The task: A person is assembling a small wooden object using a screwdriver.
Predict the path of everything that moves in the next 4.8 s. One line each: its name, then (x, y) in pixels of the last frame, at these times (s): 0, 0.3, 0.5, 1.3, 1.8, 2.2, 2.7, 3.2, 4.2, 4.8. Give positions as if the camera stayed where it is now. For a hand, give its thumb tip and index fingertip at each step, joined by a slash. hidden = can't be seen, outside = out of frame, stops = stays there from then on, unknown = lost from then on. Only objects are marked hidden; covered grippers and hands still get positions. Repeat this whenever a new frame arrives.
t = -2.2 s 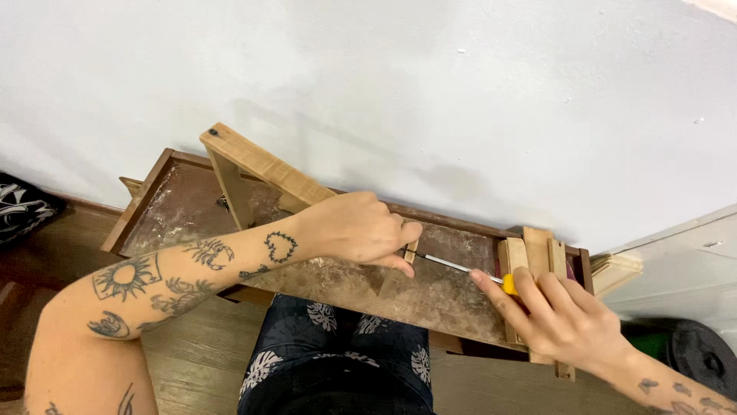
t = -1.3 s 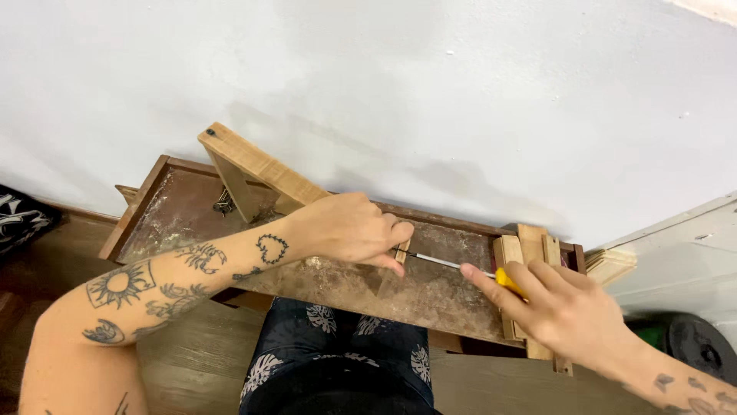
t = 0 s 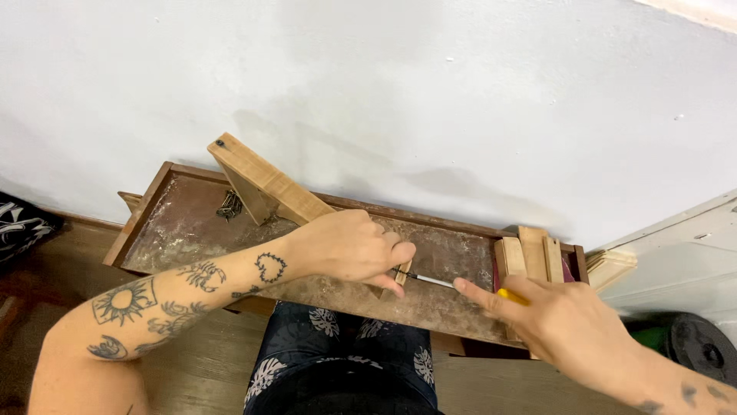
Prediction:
yellow-handled screwdriver: (504, 294) (500, 296) (511, 336) (504, 311) (502, 311) (498, 305) (497, 310) (491, 295) (492, 330) (540, 308)
left hand: (401, 300)/(385, 256) (400, 296)/(385, 252) (401, 296)/(386, 253) (401, 297)/(386, 253) (397, 302)/(386, 253) (402, 296)/(383, 251) (400, 304)/(386, 257) (377, 291)/(371, 246) (394, 309)/(376, 262) (398, 306)/(384, 256)
right hand: (514, 322)/(461, 282) (511, 298)/(457, 285) (487, 315)/(456, 280) (532, 315)/(469, 298) (533, 319)/(476, 299) (502, 330)/(472, 291) (498, 315)/(461, 295) (483, 306)/(523, 299) (481, 329)/(511, 356) (493, 330)/(519, 330)

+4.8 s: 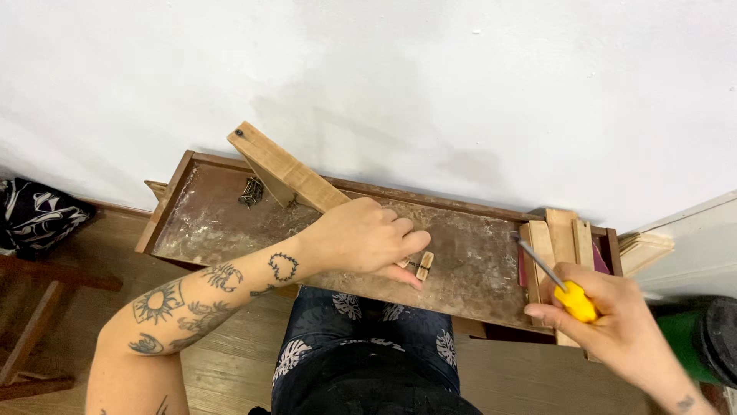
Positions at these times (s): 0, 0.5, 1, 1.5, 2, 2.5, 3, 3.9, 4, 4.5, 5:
yellow-handled screwdriver: (570, 295) (533, 235) (488, 210) (452, 231) (445, 243) (549, 320) (510, 248) (457, 225) (461, 225) (450, 215) (440, 237)
three-slat wooden frame: (320, 194) (340, 186) (461, 185) (428, 211) (407, 223) (286, 214) (331, 192) (346, 175) (349, 175) (334, 173) (327, 196)
left hand: (419, 292)/(404, 242) (483, 231)/(451, 185) (422, 194)/(436, 176) (387, 223)/(434, 188) (422, 208)/(418, 263) (294, 277)/(325, 298) (425, 204)/(436, 207) (424, 212)/(451, 220) (424, 216)/(454, 212) (371, 205)/(380, 196) (378, 220)/(379, 165)
right hand: (519, 317)/(546, 318) (506, 235)/(516, 191) (499, 204)/(459, 177) (464, 234)/(423, 208) (453, 242)/(412, 217) (543, 311)/(517, 284) (488, 261)/(490, 228) (426, 215)/(434, 203) (429, 215)/(437, 201) (418, 210)/(425, 194) (403, 231)/(411, 209)

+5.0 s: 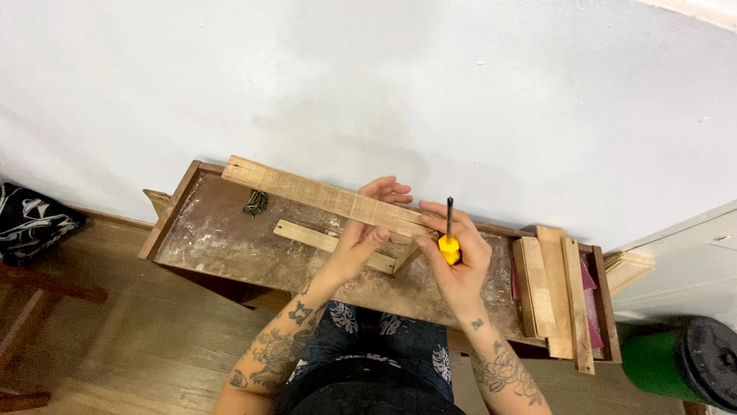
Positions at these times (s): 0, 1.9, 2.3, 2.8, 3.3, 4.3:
yellow-handled screwdriver: (449, 244) (475, 238) (476, 251) (553, 250) (654, 214) (580, 155)
three-slat wooden frame: (343, 204) (373, 202) (368, 216) (376, 199) (373, 202) (368, 212)
left hand: (392, 227)/(391, 178) (60, 304)/(43, 294) (405, 290)/(400, 263) (445, 221)/(464, 214) (437, 229)/(465, 223) (436, 234)/(463, 223)
right hand: (414, 238)/(422, 218) (447, 237)/(456, 213) (440, 249)/(450, 224) (549, 277)/(566, 234) outside/(731, 199) (642, 122)/(620, 119)

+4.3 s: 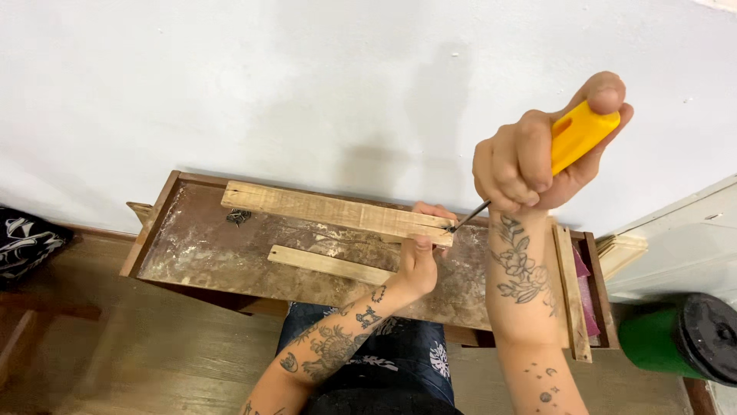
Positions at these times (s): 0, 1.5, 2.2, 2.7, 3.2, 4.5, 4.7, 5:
yellow-handled screwdriver: (561, 148) (534, 191) (427, 270) (417, 272) (408, 271) (345, 296) (390, 291) (379, 276)
three-slat wooden frame: (350, 214) (347, 219) (348, 209) (350, 202) (349, 205) (451, 185) stops
left hand: (422, 234)/(450, 220) (448, 233)/(459, 236) (422, 239)/(409, 206) (382, 308)/(389, 321) (419, 303)/(415, 280) (351, 310)/(359, 294) (392, 306)/(389, 284) (378, 294)/(375, 278)
right hand: (625, 107)/(601, 107) (597, 195)/(572, 143) (417, 277)/(411, 263) (422, 268)/(406, 259) (403, 276)/(392, 260) (432, 178)/(458, 148) (377, 301)/(374, 254) (375, 277)/(381, 268)

